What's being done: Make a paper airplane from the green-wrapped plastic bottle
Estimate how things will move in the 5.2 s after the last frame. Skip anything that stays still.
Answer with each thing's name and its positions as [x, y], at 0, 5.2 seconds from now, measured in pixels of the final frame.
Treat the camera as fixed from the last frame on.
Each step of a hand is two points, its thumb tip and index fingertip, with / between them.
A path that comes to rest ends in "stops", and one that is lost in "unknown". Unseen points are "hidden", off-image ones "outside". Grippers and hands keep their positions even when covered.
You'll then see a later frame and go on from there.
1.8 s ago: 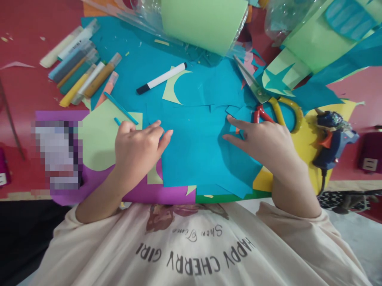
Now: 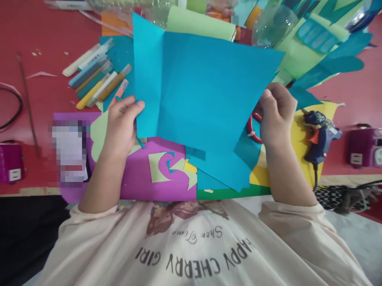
large blue paper sheet: [203, 94] [182, 90]
left hand: [149, 101]/[140, 109] [178, 130]/[173, 119]

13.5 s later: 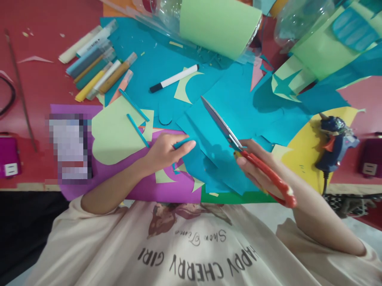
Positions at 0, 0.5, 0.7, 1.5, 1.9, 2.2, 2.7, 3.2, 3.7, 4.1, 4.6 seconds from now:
blue paper strip: [194, 151] [192, 144] [191, 136] [193, 137] [204, 118] [188, 113] [178, 112] [179, 114] [181, 125] [181, 127] [177, 131]
red and yellow scissors: [249, 131] [257, 119] [257, 116] [259, 113] stops
green-wrapped plastic bottle with red cap: [208, 23] [208, 23] [208, 23] [208, 23] [208, 23] [207, 14] [231, 31] [256, 129] [249, 136] [247, 136] [244, 138]
left hand: [195, 142]/[177, 153] [201, 144]/[177, 153] [194, 138]/[178, 149] [193, 117]/[174, 130] [197, 125]/[183, 134] [189, 118]/[174, 129] [180, 110]/[164, 124] [181, 111]/[165, 124] [184, 116]/[175, 126] [188, 139]/[188, 118] [189, 148]/[191, 122]

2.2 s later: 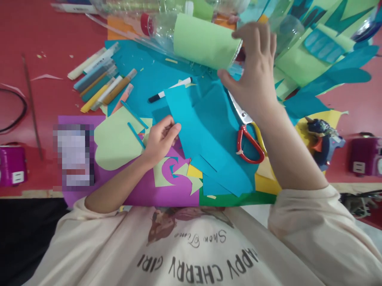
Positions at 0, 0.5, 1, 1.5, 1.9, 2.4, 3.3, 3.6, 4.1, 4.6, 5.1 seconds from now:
blue paper strip: [184, 121] [175, 120] [176, 121] [178, 131] [178, 133] [174, 137] [166, 137] [165, 138] [164, 139] [165, 143] [175, 154]
green-wrapped plastic bottle with red cap: [196, 39] [216, 52] [245, 133] [239, 140] [237, 140] [235, 142] [226, 138] stops
left hand: [185, 125]/[171, 136] [176, 118]/[162, 130] [177, 119]/[163, 131] [180, 123]/[172, 132] [184, 144]/[184, 125] [186, 153]/[187, 128] [189, 152]/[185, 128] [192, 156]/[185, 126] [194, 159]/[185, 130] [192, 160]/[190, 133] [193, 161]/[196, 135]
right hand: [218, 72]/[229, 47] [236, 85]/[250, 47] [264, 150]/[277, 122] [260, 157]/[271, 132] [259, 156]/[269, 132] [256, 157]/[266, 130] [201, 151]/[201, 118] [201, 151]/[201, 120] [192, 153]/[200, 120] [194, 153]/[197, 124] [196, 155]/[198, 126]

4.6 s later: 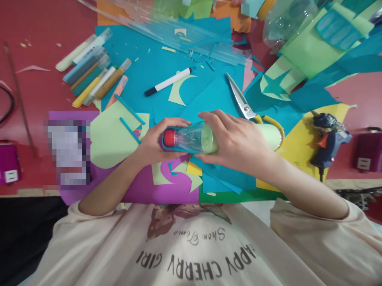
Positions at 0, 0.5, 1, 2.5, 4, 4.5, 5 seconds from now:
blue paper strip: [162, 140] [173, 151] [173, 151] [176, 128] stops
green-wrapped plastic bottle with red cap: [224, 137] [226, 137] [226, 137] [234, 135] stops
left hand: [191, 157]/[189, 129] [192, 158]/[195, 132] [192, 157]/[195, 131] [186, 141]/[176, 124] [188, 139]/[177, 130] [184, 141]/[177, 134] [181, 137]/[176, 136]
right hand: [193, 150]/[196, 119] [195, 152]/[197, 122] [194, 152]/[197, 125] [203, 143]/[209, 118] [203, 143]/[212, 120] stops

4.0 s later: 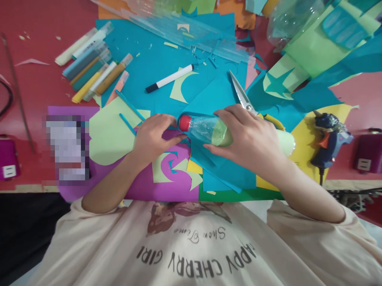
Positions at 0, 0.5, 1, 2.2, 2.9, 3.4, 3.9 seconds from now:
left hand: [189, 137]/[178, 128] [185, 139]/[178, 131] [182, 135]/[177, 134] [180, 132]/[176, 138] [181, 131]/[176, 136] [184, 133]/[178, 129] [183, 132]/[174, 138]

